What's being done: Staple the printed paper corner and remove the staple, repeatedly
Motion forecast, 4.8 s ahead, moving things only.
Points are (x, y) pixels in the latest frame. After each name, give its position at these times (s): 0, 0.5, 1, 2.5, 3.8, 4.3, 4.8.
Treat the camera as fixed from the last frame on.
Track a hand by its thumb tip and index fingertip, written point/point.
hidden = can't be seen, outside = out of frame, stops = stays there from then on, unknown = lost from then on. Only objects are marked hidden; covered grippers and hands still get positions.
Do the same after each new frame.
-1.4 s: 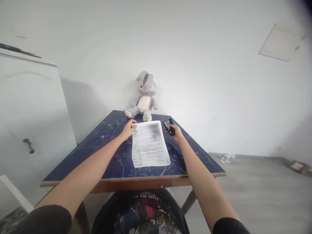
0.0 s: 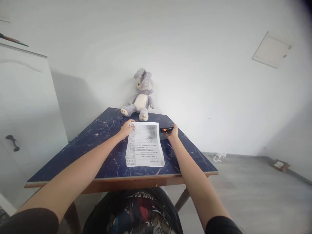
black and orange stapler: (167, 131) (166, 130) (166, 134) (162, 134) (152, 142) stops
left hand: (134, 127)/(136, 124) (135, 126)/(135, 123) (135, 125)/(136, 122) (139, 126)/(140, 123) (139, 138)/(145, 136) (141, 131)/(142, 132) (141, 125)/(141, 131)
right hand: (173, 124)/(172, 127) (169, 122)/(169, 125) (160, 131)/(159, 129) (158, 138)/(159, 135) (142, 132)/(147, 136) (159, 144)/(150, 137) (153, 147)/(146, 138)

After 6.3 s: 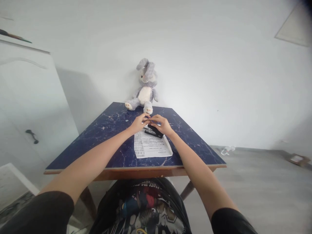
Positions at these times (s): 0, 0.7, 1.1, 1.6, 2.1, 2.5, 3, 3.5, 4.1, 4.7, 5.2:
printed white paper: (152, 143) (152, 143) (152, 143) (152, 143) (152, 143) (152, 143) (152, 143) (152, 143) (152, 143) (173, 147) (160, 142)
black and orange stapler: (154, 131) (154, 131) (154, 131) (154, 131) (154, 130) (154, 130) (154, 130) (154, 130) (152, 128) (174, 136) (161, 132)
left hand: (151, 122)/(150, 118) (149, 120)/(149, 117) (129, 122)/(130, 121) (138, 118)/(139, 118) (146, 127)/(148, 127) (145, 129)/(147, 128) (145, 129)/(148, 128) (141, 129)/(143, 128) (147, 127)/(146, 122) (141, 121)/(140, 123) (133, 113)/(131, 115)
right hand: (152, 123)/(149, 120) (154, 121)/(154, 122) (169, 126)/(170, 127) (165, 119)/(164, 117) (152, 133)/(149, 125) (152, 133)/(150, 126) (152, 133)/(150, 126) (153, 132)/(151, 128) (150, 130)/(149, 127) (177, 129)/(173, 127) (156, 127)/(155, 123)

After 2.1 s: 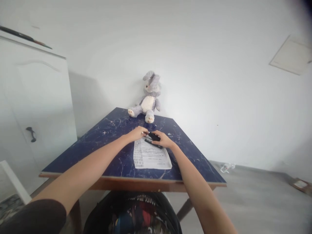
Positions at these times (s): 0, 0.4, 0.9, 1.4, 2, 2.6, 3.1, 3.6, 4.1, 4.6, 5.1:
printed white paper: (151, 153) (151, 153) (151, 153) (151, 153) (151, 153) (173, 158) (159, 152) (125, 153) (154, 154) (154, 156) (152, 148)
black and orange stapler: (154, 139) (154, 139) (154, 139) (154, 139) (153, 137) (174, 147) (160, 142) (128, 140) (153, 143) (154, 143) (171, 130)
left hand: (146, 135)/(148, 135) (145, 138)/(148, 137) (145, 137)/(148, 137) (142, 137)/(143, 136) (147, 136)/(147, 131) (143, 129)/(141, 130) (135, 120)/(133, 122) (112, 111)/(109, 117) (140, 124)/(137, 127) (145, 137)/(146, 135) (140, 129)/(143, 129)
right hand: (152, 142)/(150, 134) (152, 142)/(150, 134) (152, 142)/(150, 135) (153, 141)/(151, 137) (151, 139)/(150, 136) (177, 140)/(173, 138) (156, 136)/(155, 132) (127, 133)/(127, 127) (150, 136)/(150, 131) (153, 143)/(150, 137) (172, 129)/(171, 124)

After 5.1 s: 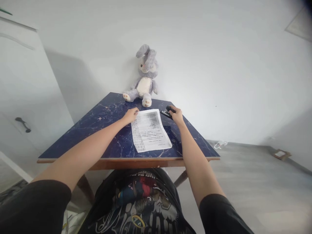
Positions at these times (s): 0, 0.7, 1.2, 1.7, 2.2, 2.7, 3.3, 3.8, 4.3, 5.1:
black and orange stapler: (168, 112) (163, 119) (163, 120) (165, 119) (153, 119) (152, 123) (151, 115) (153, 116) (152, 122) (152, 122)
right hand: (169, 111)/(168, 106) (162, 117)/(159, 115) (150, 120)/(153, 117) (164, 122)/(165, 118) (151, 119)/(153, 119) (159, 126)/(151, 120) (157, 119)/(149, 114) (157, 120)/(152, 115) (152, 116)/(151, 110) (167, 114)/(166, 113)

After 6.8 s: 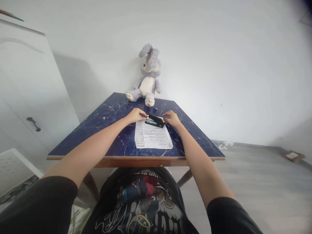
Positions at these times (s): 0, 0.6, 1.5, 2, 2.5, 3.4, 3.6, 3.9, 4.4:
printed white paper: (152, 133) (152, 133) (155, 136) (160, 138) (171, 138) (130, 138) (129, 138) (130, 137) (148, 138)
black and orange stapler: (156, 122) (156, 122) (152, 121) (156, 124) (169, 126) (127, 123) (126, 123) (127, 122) (146, 124)
left hand: (146, 120)/(148, 118) (145, 121)/(147, 118) (146, 123)/(147, 118) (142, 112)/(142, 114) (141, 112)/(141, 113) (106, 96)/(104, 101) (106, 96)/(104, 102) (109, 96)/(107, 102) (143, 108)/(141, 110)
right hand: (167, 119)/(162, 116) (166, 118)/(162, 116) (150, 123)/(149, 118) (154, 127)/(153, 121) (172, 120)/(170, 117) (132, 115)/(131, 111) (130, 116)/(128, 112) (133, 117)/(131, 111) (152, 118)/(151, 113)

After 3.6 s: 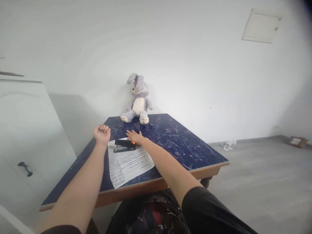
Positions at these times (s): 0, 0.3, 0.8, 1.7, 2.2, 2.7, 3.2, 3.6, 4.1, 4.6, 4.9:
printed white paper: (129, 162) (130, 161) (149, 158) (153, 154) stops
black and orange stapler: (125, 146) (126, 145) (145, 143) (149, 140) (159, 127) (156, 130) (153, 134) stops
left hand: (102, 125)/(100, 130) (105, 124)/(103, 130) (138, 129)/(137, 131) (143, 146)/(143, 142) (143, 145)/(144, 139) (138, 132)/(139, 131) (124, 132)/(128, 130) (131, 135)/(133, 134) (130, 137)/(131, 136) (128, 136)/(130, 133) (140, 136)/(141, 134)
right hand: (127, 138)/(125, 134) (130, 138)/(128, 133) (149, 136)/(147, 131) (149, 145)/(147, 139) (158, 127)/(158, 125) unknown

